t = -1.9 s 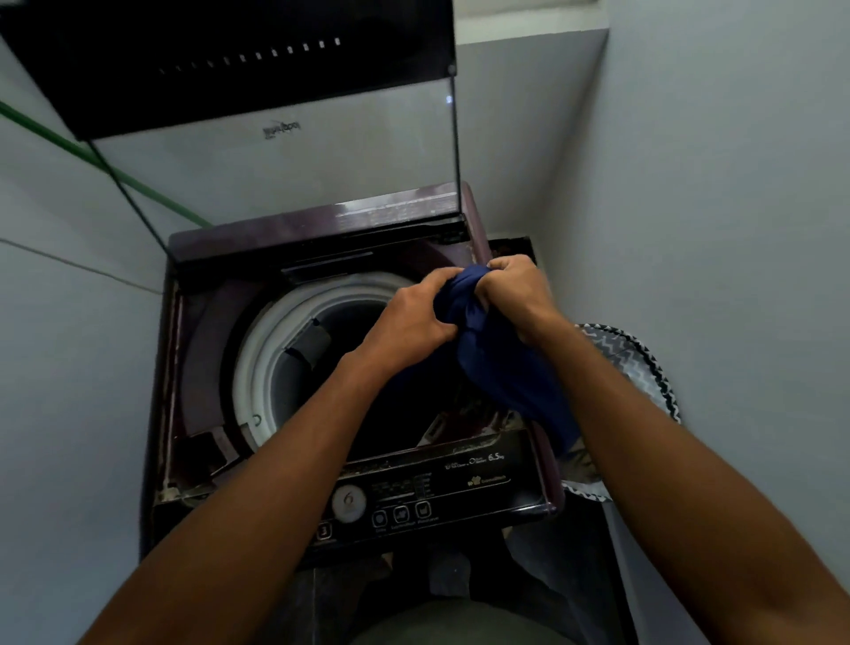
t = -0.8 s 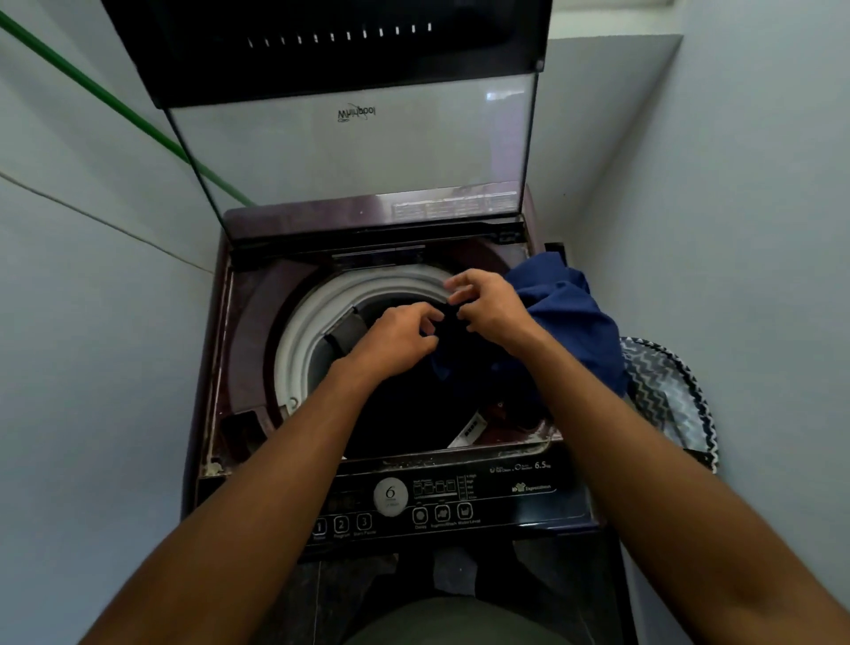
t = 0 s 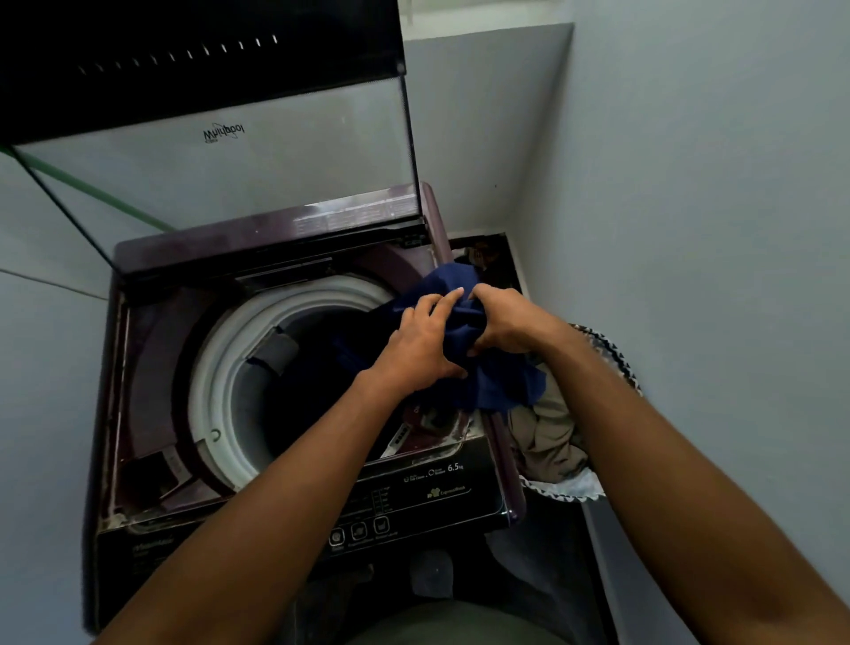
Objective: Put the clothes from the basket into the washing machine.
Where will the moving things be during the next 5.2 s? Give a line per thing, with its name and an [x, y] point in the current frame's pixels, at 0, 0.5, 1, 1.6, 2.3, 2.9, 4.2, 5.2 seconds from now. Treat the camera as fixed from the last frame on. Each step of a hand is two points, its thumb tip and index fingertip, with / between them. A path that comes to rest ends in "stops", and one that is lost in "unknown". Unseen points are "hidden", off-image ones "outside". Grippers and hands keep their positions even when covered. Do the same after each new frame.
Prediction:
dark blue garment: [471, 346] [432, 328] [320, 366] [332, 380] stops
beige garment: [547, 436] [547, 436] [547, 436] [547, 436] [547, 436] [547, 436] [618, 391] [329, 314]
left hand: [465, 376]/[457, 289] [389, 332]/[381, 304] [280, 362]/[271, 336] [299, 372]/[304, 338] [444, 324]/[455, 308] [558, 357]/[570, 353] [585, 392]/[585, 324] [354, 292]/[328, 191]
right hand: [468, 355]/[469, 310] [411, 308]/[391, 298] [299, 349]/[282, 339] [321, 335]/[315, 306] [470, 303]/[466, 289] [570, 367]/[570, 355] [586, 337]/[586, 356] [342, 227]/[312, 222]

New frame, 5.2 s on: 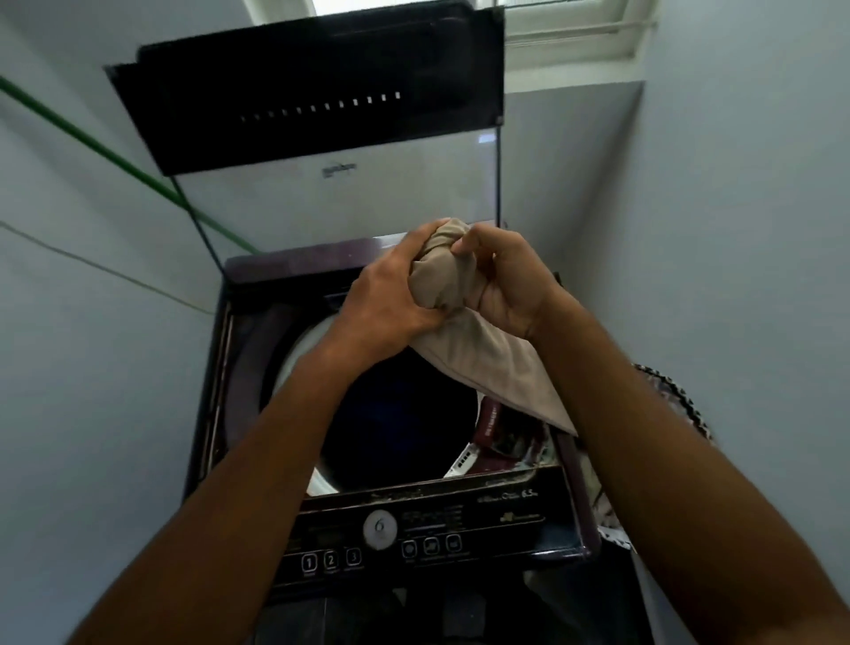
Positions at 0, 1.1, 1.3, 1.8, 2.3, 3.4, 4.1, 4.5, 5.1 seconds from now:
beige garment: [465, 326] [518, 373] [511, 350] [423, 344] [414, 444] stops
olive green garment: hidden hidden hidden hidden [608, 423] [608, 423] [608, 423] [618, 420] [632, 401]
left hand: [462, 312]/[446, 222] [512, 382]/[521, 318] [515, 386]/[509, 290] [419, 375]/[403, 296] [386, 387]/[372, 336] [586, 377]/[601, 359] [627, 406]/[632, 395] [605, 421]/[604, 405] [623, 439]/[608, 390]
right hand: [455, 254]/[426, 249] [536, 354]/[553, 345] [521, 328]/[523, 329] [415, 334]/[410, 327] [398, 373]/[398, 352] [610, 371]/[604, 366] [637, 421]/[631, 418] [617, 435]/[637, 445] [658, 398]/[660, 396]

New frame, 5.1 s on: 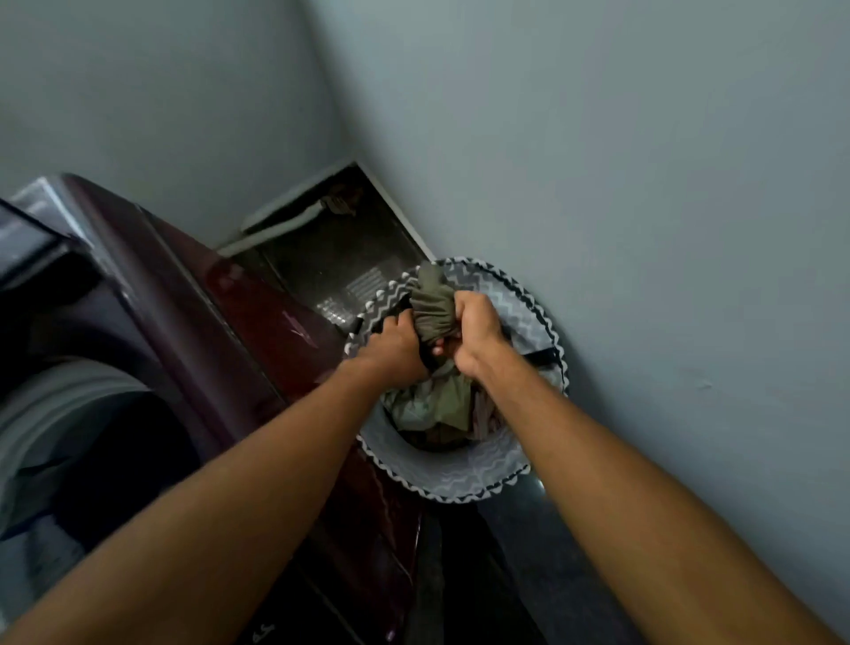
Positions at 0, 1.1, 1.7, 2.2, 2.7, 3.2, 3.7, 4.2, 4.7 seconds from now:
olive green garment: [433, 317] [81, 398] outside [118, 534] [118, 534] hidden hidden hidden hidden
cream floral bedsheet: [433, 403] [433, 403] [433, 403] [433, 403] [433, 403] [433, 403] [433, 403] [432, 362] [447, 372]
left hand: [438, 373]/[407, 314] outside outside outside [41, 463]/[47, 423] [292, 317]/[308, 292] [415, 337]/[425, 333] [430, 364]/[421, 346] [435, 415]/[425, 344]
right hand: [444, 312]/[444, 309] outside/[34, 392] outside outside [81, 354]/[52, 356] [393, 267]/[391, 275] [475, 341]/[467, 345] [432, 384]/[461, 380] [474, 353]/[460, 338]

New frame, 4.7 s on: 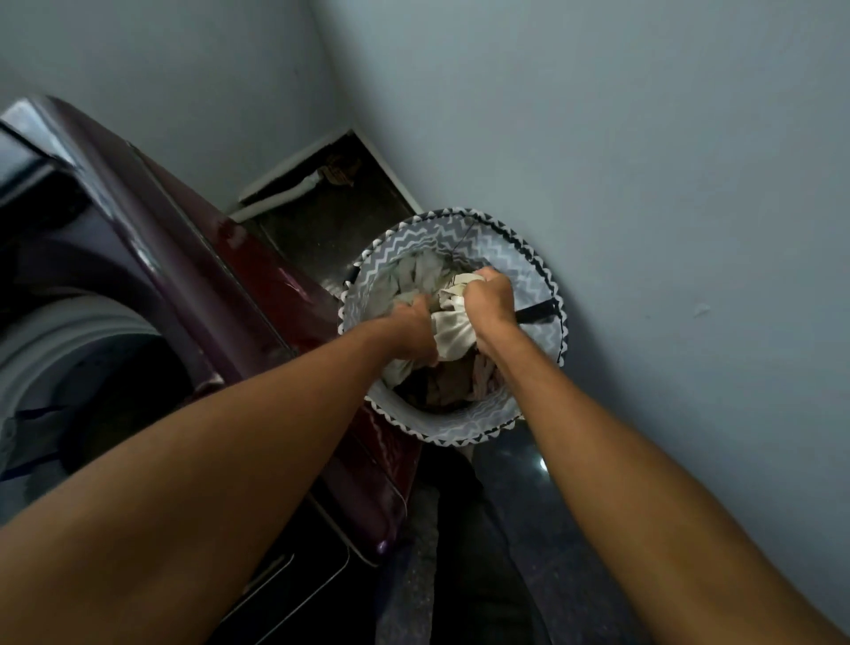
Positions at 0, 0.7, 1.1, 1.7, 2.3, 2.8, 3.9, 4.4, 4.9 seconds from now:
cream floral bedsheet: [445, 319] outside hidden [14, 398] [135, 351] outside [32, 506] [122, 460] [53, 461]
left hand: [433, 362]/[423, 295] [289, 237]/[270, 194] outside outside [101, 361]/[75, 297] [82, 357]/outside outside [161, 410]/[133, 316] [66, 396]/[52, 346]

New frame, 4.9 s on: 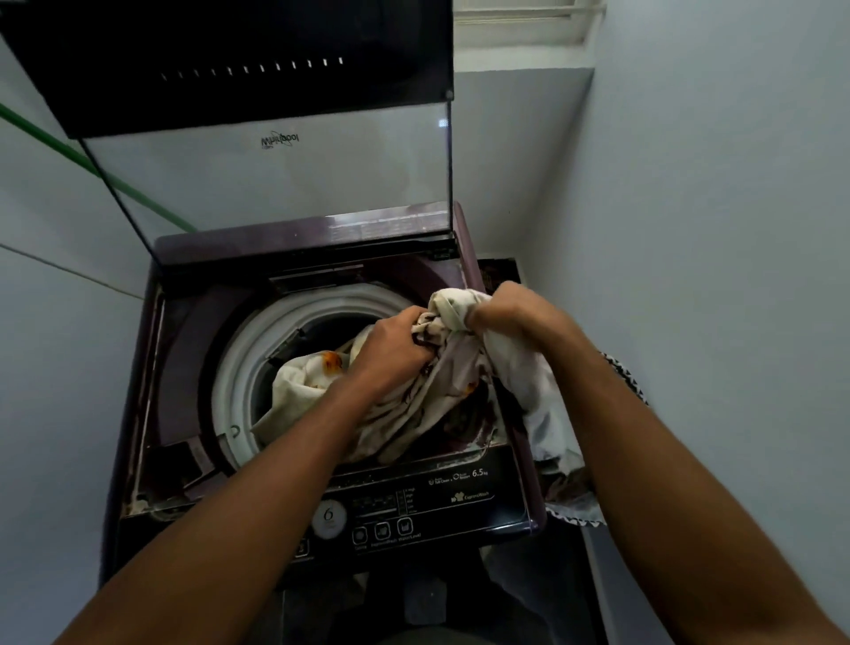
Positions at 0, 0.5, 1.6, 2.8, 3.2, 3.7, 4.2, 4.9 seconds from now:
cream floral bedsheet: [438, 372] [366, 364] [428, 368] [390, 349] [391, 357] [409, 373] [408, 363] [387, 356]
left hand: [432, 345]/[434, 318] [347, 331]/[332, 303] [463, 369]/[456, 302] [368, 303]/[367, 272] [293, 346]/[284, 323] [418, 375]/[406, 312] [458, 380]/[476, 290] [376, 322]/[338, 258]
right hand: [471, 325]/[487, 327] [348, 294]/[352, 295] [459, 375]/[473, 292] [394, 300]/[368, 286] [310, 345]/[299, 324] [401, 316]/[406, 281] [462, 348]/[492, 312] [383, 301]/[375, 286]

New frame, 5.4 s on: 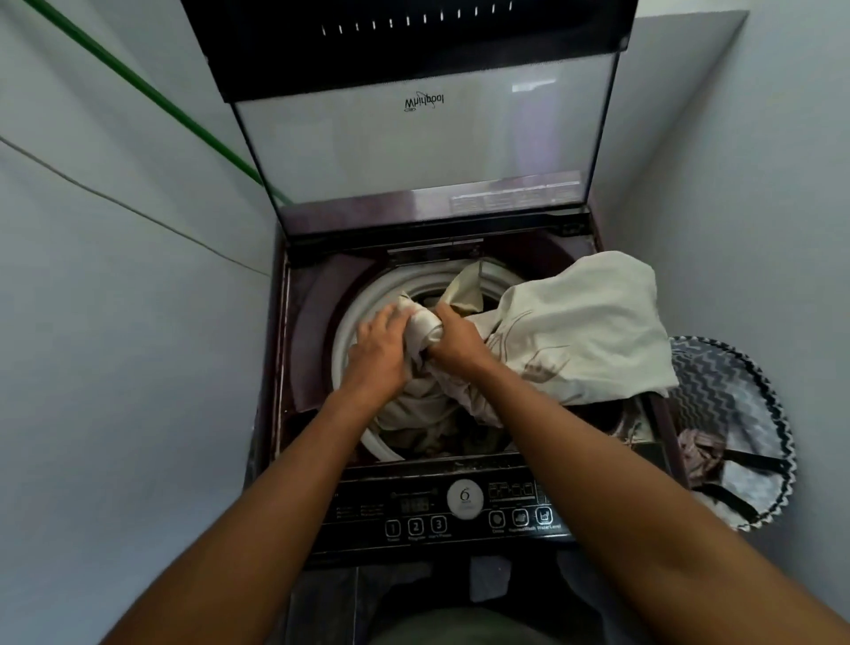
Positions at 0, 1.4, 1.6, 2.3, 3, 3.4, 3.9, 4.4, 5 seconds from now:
cream floral bedsheet: [498, 346] [526, 335] [504, 337] [451, 369] [444, 372] [445, 376] [441, 379] [447, 372] [476, 390]
left hand: [407, 359]/[408, 305] [549, 328]/[525, 264] [493, 320]/[484, 270] [449, 373]/[447, 345] [446, 344]/[429, 328] [428, 363]/[438, 341] [424, 364]/[430, 345] [434, 360]/[439, 345] [513, 322]/[523, 303]
right hand: [421, 355]/[429, 324] [552, 270]/[555, 275] [504, 282]/[504, 282] [443, 347]/[456, 331] [449, 352]/[469, 322] [463, 353]/[482, 344] [454, 353]/[464, 348] [455, 351]/[461, 348] [532, 306]/[531, 312]

